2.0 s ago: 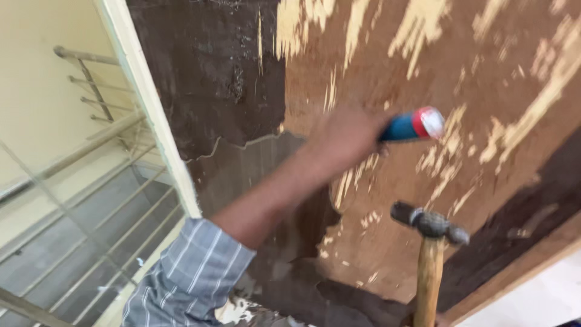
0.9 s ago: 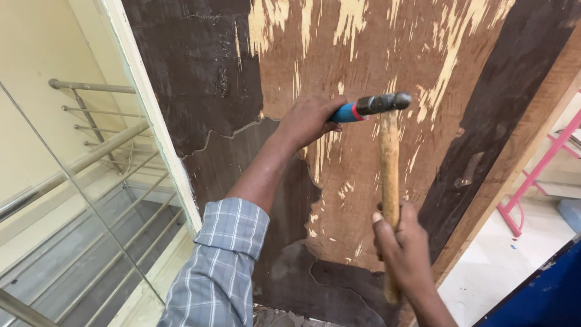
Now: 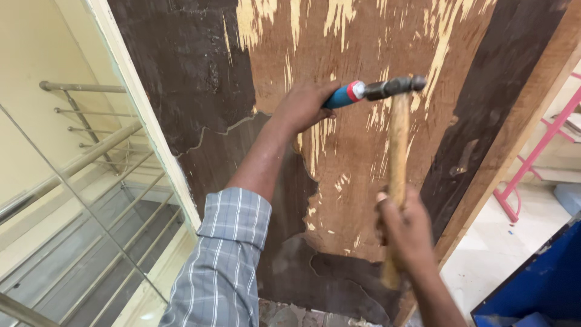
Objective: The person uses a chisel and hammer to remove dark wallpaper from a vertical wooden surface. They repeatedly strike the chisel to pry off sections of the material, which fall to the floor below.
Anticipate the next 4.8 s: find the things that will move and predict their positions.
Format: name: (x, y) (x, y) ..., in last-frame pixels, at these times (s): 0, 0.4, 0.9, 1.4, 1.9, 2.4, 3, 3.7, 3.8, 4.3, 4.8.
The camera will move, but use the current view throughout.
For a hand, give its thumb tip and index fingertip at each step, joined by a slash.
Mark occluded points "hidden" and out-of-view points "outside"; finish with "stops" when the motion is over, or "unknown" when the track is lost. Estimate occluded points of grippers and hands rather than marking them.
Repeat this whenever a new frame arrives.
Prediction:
chisel with blue and red handle: (337, 98) (341, 99) (317, 119) (305, 221) (355, 169) (359, 151) (359, 144) (359, 138) (358, 139) (357, 133) (358, 134)
ball-peen hammer with wooden handle: (399, 159) (400, 156) (382, 172) (370, 243) (409, 246) (405, 241) (432, 225) (412, 196) (431, 197) (444, 197) (459, 196)
left hand: (334, 120)/(341, 91) (337, 117)/(342, 90) (308, 127)/(315, 117) (298, 224)/(307, 210) (344, 166)/(354, 156) (349, 151)/(358, 140) (349, 147)/(355, 136) (348, 142)/(356, 129) (349, 142)/(356, 129) (347, 138)/(355, 126) (346, 138)/(355, 126)
right hand: (379, 199)/(382, 199) (397, 190)/(402, 189) (374, 203)/(377, 206) (364, 287)/(366, 279) (391, 290)/(396, 284) (387, 286)/(392, 279) (400, 270)/(405, 265) (390, 235)/(390, 233) (399, 236)/(400, 233) (402, 235)/(406, 232) (407, 227)/(410, 227)

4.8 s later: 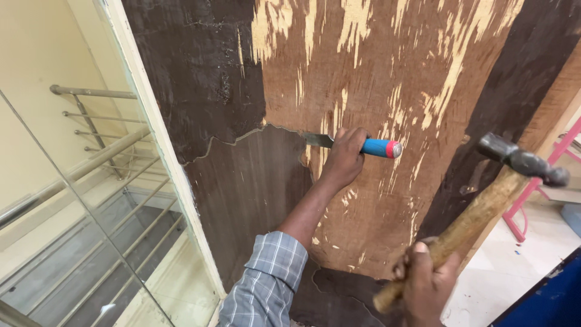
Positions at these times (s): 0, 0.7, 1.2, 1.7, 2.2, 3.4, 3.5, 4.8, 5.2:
chisel with blue and red handle: (369, 146) (368, 151) (367, 147) (366, 145) (308, 170) (355, 230) (355, 232) (352, 255) (354, 256)
ball-peen hammer with wooden handle: (472, 216) (426, 216) (418, 212) (442, 210) (430, 211) (385, 245) (386, 246) (385, 259) (387, 260)
left hand: (356, 150)/(366, 138) (356, 152)/(366, 144) (355, 150)/(365, 141) (353, 147)/(363, 139) (301, 177)/(307, 160) (317, 171)/(302, 167) (313, 152)/(297, 157) (323, 179)/(310, 177) (321, 180)/(315, 175)
right hand: (416, 245)/(419, 245) (406, 249)/(407, 249) (397, 243)/(400, 243) (416, 241)/(418, 241) (397, 247)/(399, 242) (349, 272)/(362, 266) (349, 274)/(363, 268) (350, 299)/(363, 291) (354, 300)/(366, 294)

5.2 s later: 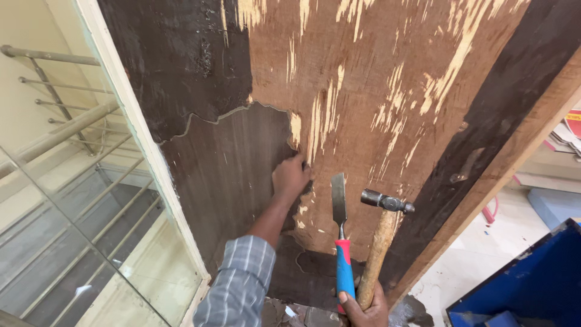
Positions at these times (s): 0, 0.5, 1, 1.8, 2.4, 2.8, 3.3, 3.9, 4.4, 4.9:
chisel with blue and red handle: (343, 248) (335, 246) (315, 273) (322, 308) (357, 249) (357, 218) (367, 216) (372, 214) (372, 207) (353, 219)
ball-peen hammer with wooden handle: (377, 252) (369, 251) (343, 275) (344, 309) (411, 323) (413, 324) (412, 319) (414, 290) (405, 282) (431, 286)
thin wood veneer sliver: (308, 154) (278, 203) hidden hidden hidden hidden hidden hidden hidden hidden
left hand: (310, 167)/(304, 162) (298, 233)/(292, 232) (293, 312)/(292, 295) (321, 326)/(333, 312) (351, 246)/(360, 234) (354, 223)/(358, 207) (363, 221)/(367, 204) (368, 219)/(370, 203) (364, 210)/(365, 195) (349, 223)/(352, 209)
right hand: (342, 293)/(355, 286) (336, 292)/(347, 281) (317, 315)/(331, 301) outside/(340, 322) outside outside outside (401, 318)/(395, 317) (396, 307)/(391, 309) (411, 313)/(401, 310)

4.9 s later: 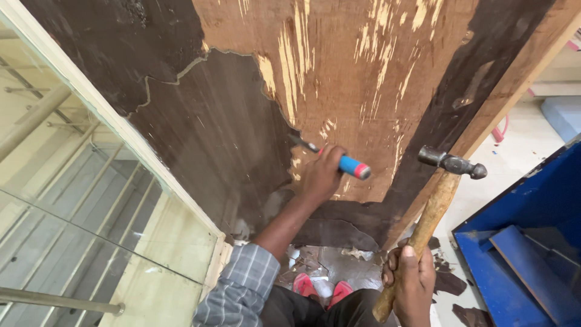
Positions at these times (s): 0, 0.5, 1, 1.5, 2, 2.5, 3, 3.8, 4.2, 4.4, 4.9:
chisel with blue and red handle: (345, 163) (359, 148) (355, 144) (357, 140) (359, 130) (358, 129) (330, 164) (325, 296) (344, 309) (365, 304) (357, 307)
ball-peen hammer with wooden handle: (429, 221) (430, 231) (478, 239) (460, 215) (441, 199) (425, 193) (420, 211) (349, 279) (377, 298) (398, 308) (391, 310)
left hand: (341, 168)/(342, 153) (357, 153)/(357, 138) (356, 148)/(354, 133) (358, 144)/(356, 129) (359, 138)/(355, 123) (356, 137)/(353, 122) (326, 170)/(326, 152) (313, 295)/(320, 281) outside/(347, 313) outside outside/(347, 322)
right hand: (410, 249)/(400, 247) (415, 255)/(406, 253) (434, 262)/(427, 251) (415, 241)/(410, 235) (409, 222)/(405, 225) (411, 216)/(406, 222) (405, 238)/(400, 241) (338, 308)/(344, 304) outside/(369, 325) outside outside

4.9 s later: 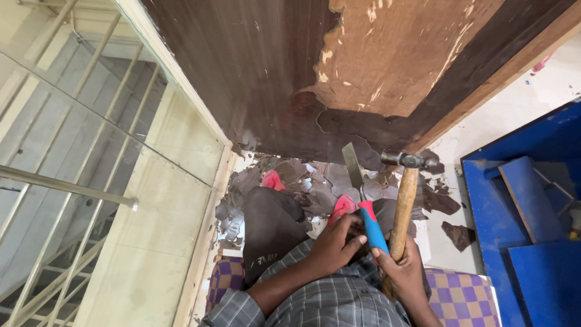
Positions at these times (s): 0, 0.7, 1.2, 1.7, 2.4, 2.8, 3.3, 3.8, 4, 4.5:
chisel with blue and red handle: (368, 214) (351, 164) (378, 64) (389, 60) (390, 28) (392, 21) (387, 28) (390, 24) (383, 18) (383, 60)
ball-peen hammer with wooden handle: (401, 218) (390, 195) (422, 169) (452, 155) (482, 122) (457, 108) (446, 100) (489, 99) (452, 91) (471, 114)
left hand: (364, 240)/(359, 224) (359, 167)/(359, 170) (383, 54)/(385, 66) (393, 49)/(398, 63) (381, 18)/(399, 23) (387, 10)/(413, 12) (384, 17)/(406, 20) (387, 12)/(408, 14) (376, 14)/(395, 15) (379, 51)/(388, 56)
right hand: (376, 251)/(387, 236) (382, 223)/(381, 213) (412, 201)/(401, 192) (434, 182)/(424, 176) (456, 158)/(444, 152) (433, 141)/(433, 143) (427, 140)/(428, 143) (451, 134)/(448, 138) (434, 128)/(435, 134) (442, 148)/(437, 150)

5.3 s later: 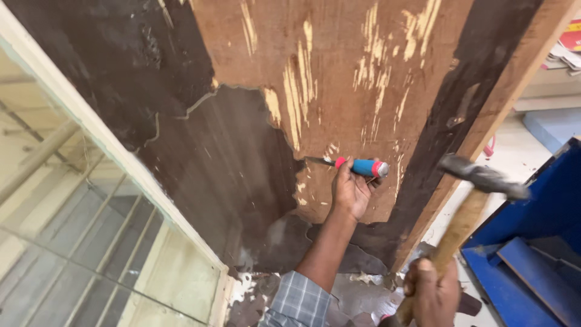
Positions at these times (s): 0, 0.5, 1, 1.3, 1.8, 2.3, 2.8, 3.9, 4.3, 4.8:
chisel with blue and red handle: (353, 165) (352, 167) (320, 184) (338, 199) (357, 184) (356, 179) (354, 173) (354, 190) (354, 185) (354, 182)
ball-peen hammer with wooden handle: (453, 236) (413, 227) (406, 235) (428, 237) (445, 243) (427, 248) (416, 239) (430, 247) (456, 254) (437, 249)
left hand: (347, 159)/(364, 160) (346, 161)/(362, 161) (315, 178)/(329, 178) (330, 193)/(341, 194) (352, 176)/(364, 182) (351, 171)/(364, 175) (352, 165)/(366, 169) (352, 182)/(362, 186) (353, 177)/(363, 182) (353, 175)/(363, 180)
right hand: (423, 258)/(421, 258) (409, 261)/(410, 256) (401, 270)/(401, 266) (414, 275)/(410, 271) (428, 278)/(421, 273) (409, 273)/(406, 273) (409, 265)/(406, 268) (413, 276)/(407, 276) (434, 282)/(426, 276) (415, 272)/(410, 273)

